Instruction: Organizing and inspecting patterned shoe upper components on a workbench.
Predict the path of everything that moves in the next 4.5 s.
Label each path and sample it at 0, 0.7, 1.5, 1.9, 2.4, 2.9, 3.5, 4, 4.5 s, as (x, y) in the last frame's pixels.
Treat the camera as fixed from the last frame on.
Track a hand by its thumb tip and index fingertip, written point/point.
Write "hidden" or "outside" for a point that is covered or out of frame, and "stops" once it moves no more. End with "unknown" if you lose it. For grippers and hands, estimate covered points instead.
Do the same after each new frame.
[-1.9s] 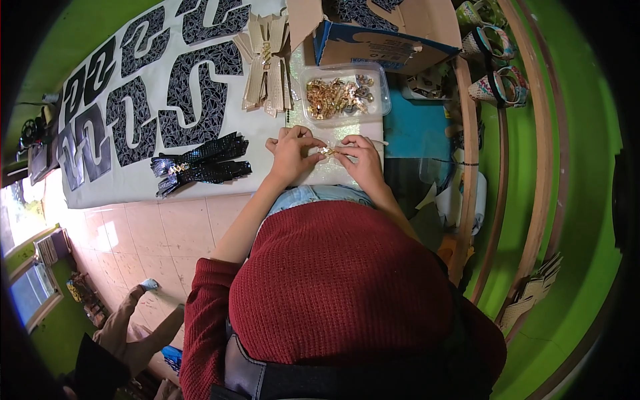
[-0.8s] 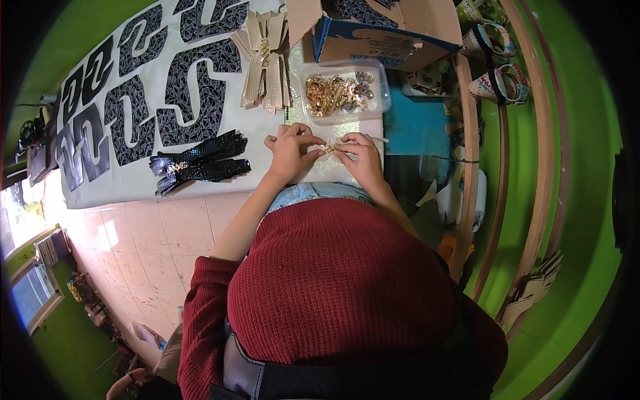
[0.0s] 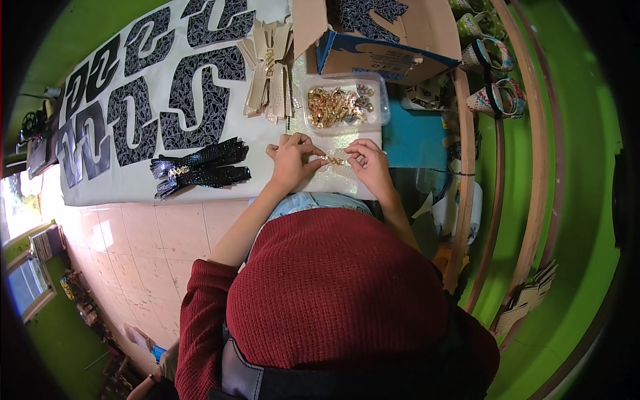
right hand: (350, 161)/(347, 149) (340, 167)/(340, 157) (338, 160)/(340, 155) (334, 162)/(341, 157) (336, 161)/(348, 151) (337, 163)/(349, 153) (333, 162)/(340, 154) (344, 156)/(341, 147) (342, 168)/(350, 153)

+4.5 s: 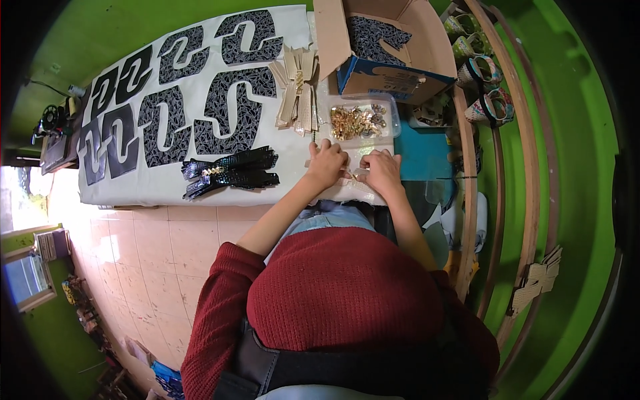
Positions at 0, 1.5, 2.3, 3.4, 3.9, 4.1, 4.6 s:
beige crossed strap with gold ornament: (351, 175) (322, 135) (309, 137) (298, 95) stops
left hand: (347, 178)/(343, 162) (306, 143)/(293, 128) (303, 135)/(304, 135) (297, 82)/(296, 84) (294, 82)/(282, 73) (295, 87)/(282, 75) (296, 94)/(282, 75)
right hand: (359, 179)/(366, 166) (337, 145)/(335, 140) (321, 152)/(317, 138) (297, 99)/(299, 92) (304, 95)/(305, 88) (305, 100)/(305, 91) (306, 104)/(304, 92)

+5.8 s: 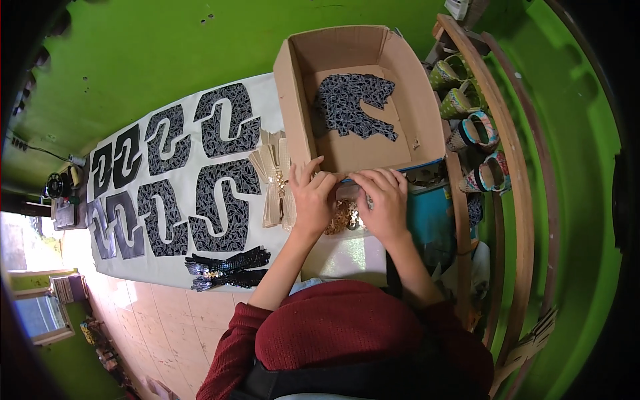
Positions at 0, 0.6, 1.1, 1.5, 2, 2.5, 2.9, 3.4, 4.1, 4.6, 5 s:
stack of black patterned shoe uppers: (352, 104) (357, 95) (358, 92) (366, 106) (375, 91) (374, 90) (374, 93) (348, 95) (317, 234) (335, 250) (327, 253)
left hand: (335, 184)/(341, 177) (340, 174)/(348, 166) (337, 177)/(343, 167) (349, 173)/(344, 164) (360, 171)/(347, 167) (365, 170)/(348, 167) (365, 170)/(350, 160) (386, 143)/(368, 102) (297, 241)/(299, 221) (320, 253)/(310, 234) (308, 257)/(304, 234)
right hand: (365, 190)/(356, 176) (343, 131)/(331, 98) (353, 114)/(328, 99) (369, 86)/(349, 76) (367, 127)/(357, 106) (370, 122)/(357, 105) (380, 93)/(371, 72) (375, 148)/(369, 111) (338, 243)/(368, 196) (353, 257)/(375, 235) (342, 261)/(363, 239)

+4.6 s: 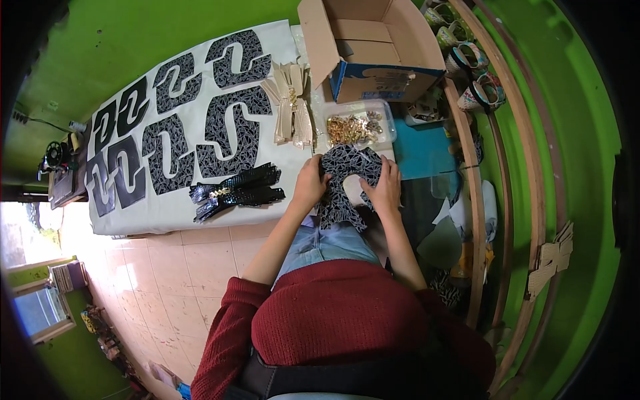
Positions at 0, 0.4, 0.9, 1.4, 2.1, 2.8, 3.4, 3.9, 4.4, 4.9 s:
clear plastic tray of gold ornaments: (359, 126) (359, 126) (358, 126) (369, 119) stops
black patterned U-shaped shoe upper: hidden hidden hidden hidden (350, 161) (343, 159) (293, 129) (238, 135) (172, 148) (160, 157)
left hand: (331, 176)/(321, 157) (320, 177)/(316, 150) (315, 172)/(312, 153) (323, 163)/(325, 143) (327, 166)/(333, 154) (317, 164)/(310, 155) (269, 154)/(270, 150) (218, 160)/(218, 154) (154, 167)/(157, 162) (141, 174)/(144, 169)
right hand: (364, 180)/(385, 156) (354, 183)/(374, 156) (382, 144)/(394, 138) (398, 132)/(396, 127) (363, 175)/(376, 158) (376, 157)/(376, 146) (337, 137)/(335, 132) (286, 130)/(284, 124) (201, 142)/(204, 138) (185, 157)/(189, 149)

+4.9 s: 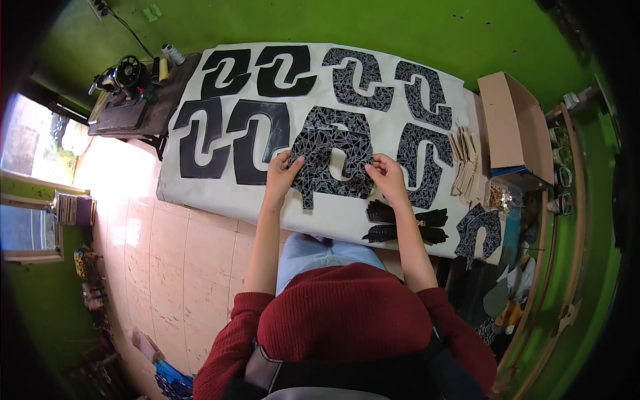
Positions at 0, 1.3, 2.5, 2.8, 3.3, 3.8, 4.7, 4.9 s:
black patterned U-shaped shoe upper: (334, 150) (329, 125) (365, 136) (371, 137) (390, 118) (409, 123) (413, 79) (413, 80)
left hand: (303, 157)/(304, 153) (319, 125)/(310, 121) (361, 139)/(354, 131) (342, 149)/(332, 134) (366, 108)/(363, 111) (391, 118)/(390, 118) (392, 76)/(389, 74) (393, 77)/(388, 74)
right hand: (365, 166)/(369, 159) (358, 120)/(352, 114) (372, 136)/(380, 114) (396, 130)/(395, 128) (418, 131)/(422, 122) (431, 137)/(436, 130) (434, 88)/(437, 83) (433, 89)/(436, 84)

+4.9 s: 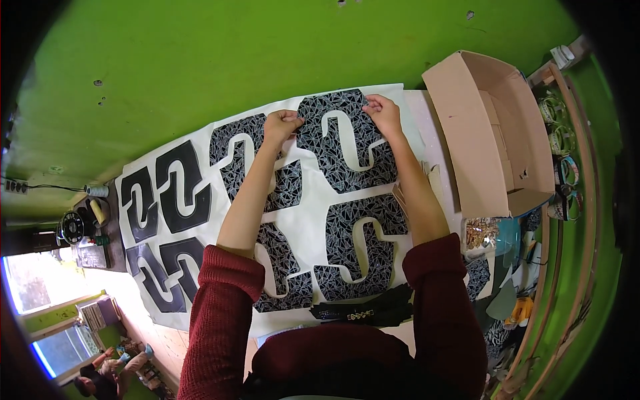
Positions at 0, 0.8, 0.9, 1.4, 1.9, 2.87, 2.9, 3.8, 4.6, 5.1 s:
black patterned U-shaped shoe upper: (332, 108) (330, 111) (330, 111) (330, 111) (328, 111) (330, 107) (331, 108) (339, 108) (340, 122) (340, 122)
left hand: (304, 120)/(298, 117) (303, 125)/(296, 120) (303, 125)/(297, 120) (302, 127)/(295, 124) (300, 128)/(291, 125) (331, 126)/(315, 102) (337, 128)/(321, 104) (309, 120)/(302, 101) (353, 290)/(353, 266) (400, 312)/(409, 293)
right hand: (363, 108)/(365, 97) (361, 109)/(364, 99) (363, 108)/(365, 99) (360, 110)/(362, 99) (359, 109)/(362, 99) (344, 114)/(347, 95) (339, 117)/(343, 96) (361, 108)/(357, 101) (376, 287)/(376, 272) (407, 313)/(416, 297)

